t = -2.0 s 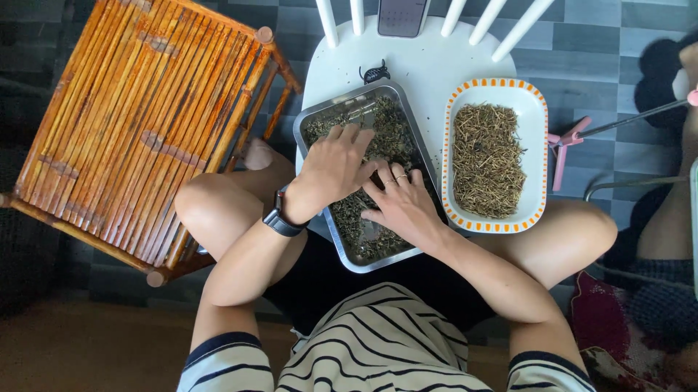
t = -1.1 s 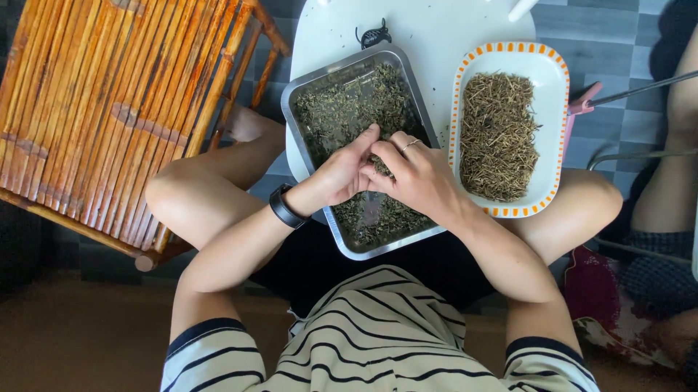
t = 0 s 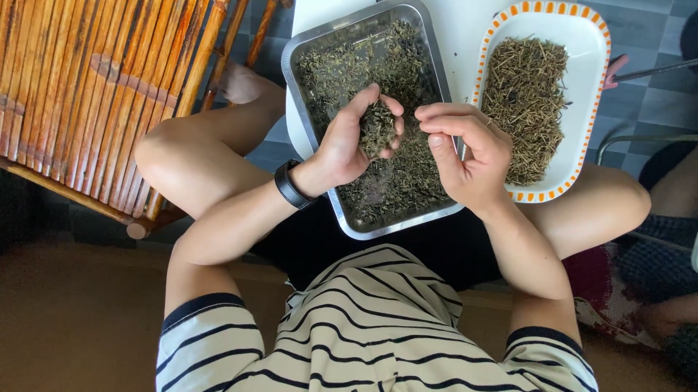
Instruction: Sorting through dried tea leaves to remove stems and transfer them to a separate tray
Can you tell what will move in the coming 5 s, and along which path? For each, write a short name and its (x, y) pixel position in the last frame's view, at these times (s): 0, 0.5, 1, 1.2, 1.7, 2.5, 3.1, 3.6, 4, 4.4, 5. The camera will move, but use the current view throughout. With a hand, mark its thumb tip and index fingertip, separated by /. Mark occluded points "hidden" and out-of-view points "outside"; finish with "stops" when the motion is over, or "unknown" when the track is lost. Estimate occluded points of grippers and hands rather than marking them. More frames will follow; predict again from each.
handful of dried tea leaves: (376, 128) (377, 134) (380, 137) (381, 138) (383, 149) (384, 149) (382, 146) (381, 144) (382, 146) (382, 146) (386, 150)
left hand: (371, 85)/(401, 106) (378, 86)/(399, 128) (387, 90)/(399, 130) (391, 92)/(399, 131) (398, 102)/(403, 136) (399, 104)/(404, 137) (400, 104)/(401, 138) (396, 99)/(399, 134) (399, 103)/(400, 133) (400, 105)/(400, 135) (406, 116)/(408, 136)
right hand: (434, 129)/(425, 127) (417, 135)/(408, 131) (405, 138)/(400, 130) (399, 143)/(395, 132) (393, 143)/(390, 130) (397, 142)/(391, 141) (401, 135)/(393, 141) (409, 129)/(392, 132) (414, 133)/(393, 137) (410, 132)/(391, 138) (412, 131)/(411, 136)

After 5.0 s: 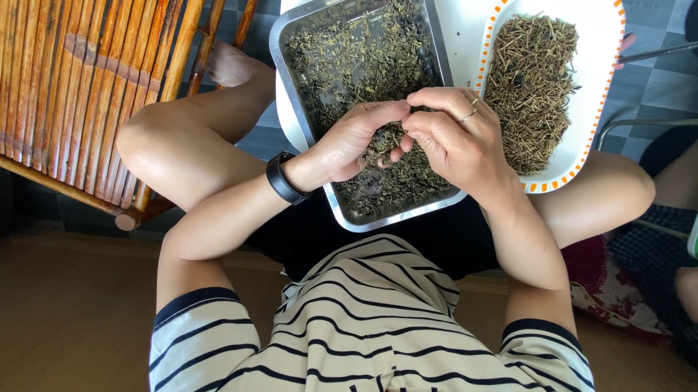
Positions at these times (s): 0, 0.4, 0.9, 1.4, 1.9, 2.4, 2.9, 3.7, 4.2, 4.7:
handful of dried tea leaves: (384, 142) (382, 137) (383, 133) (379, 127) (382, 118) (388, 117) (387, 117) (386, 122) (384, 121) (389, 116)
thin tea stem: hidden hidden (417, 119) (447, 111) (524, 75) hidden hidden hidden hidden hidden
left hand: (405, 105)/(407, 126) (410, 111)/(416, 112) (413, 121)/(419, 117) (395, 98)/(413, 96) (375, 77)/(426, 78) (368, 76)/(426, 70) (368, 75)/(427, 69) (357, 73)/(429, 65) (351, 69)/(428, 65) (345, 63)/(430, 67)
right hand: (411, 121)/(410, 126) (422, 114)/(418, 118) (428, 110)/(424, 116) (454, 118)/(444, 132) (533, 81)/(536, 76) (561, 77)/(569, 85) (421, 124)/(419, 111) (382, 155)/(396, 99) (384, 152)/(385, 128) (425, 120)/(423, 120)

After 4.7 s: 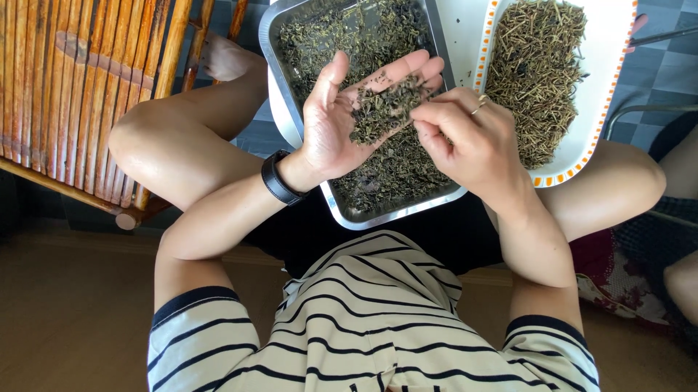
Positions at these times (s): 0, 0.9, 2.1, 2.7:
left hand: (336, 55)/(425, 56) (351, 53)/(404, 36) (364, 81)/(370, 89) (348, 62)/(379, 2)
right hand: (422, 112)/(420, 112) (434, 102)/(435, 99) (423, 111)/(425, 105) (423, 110)/(425, 103)

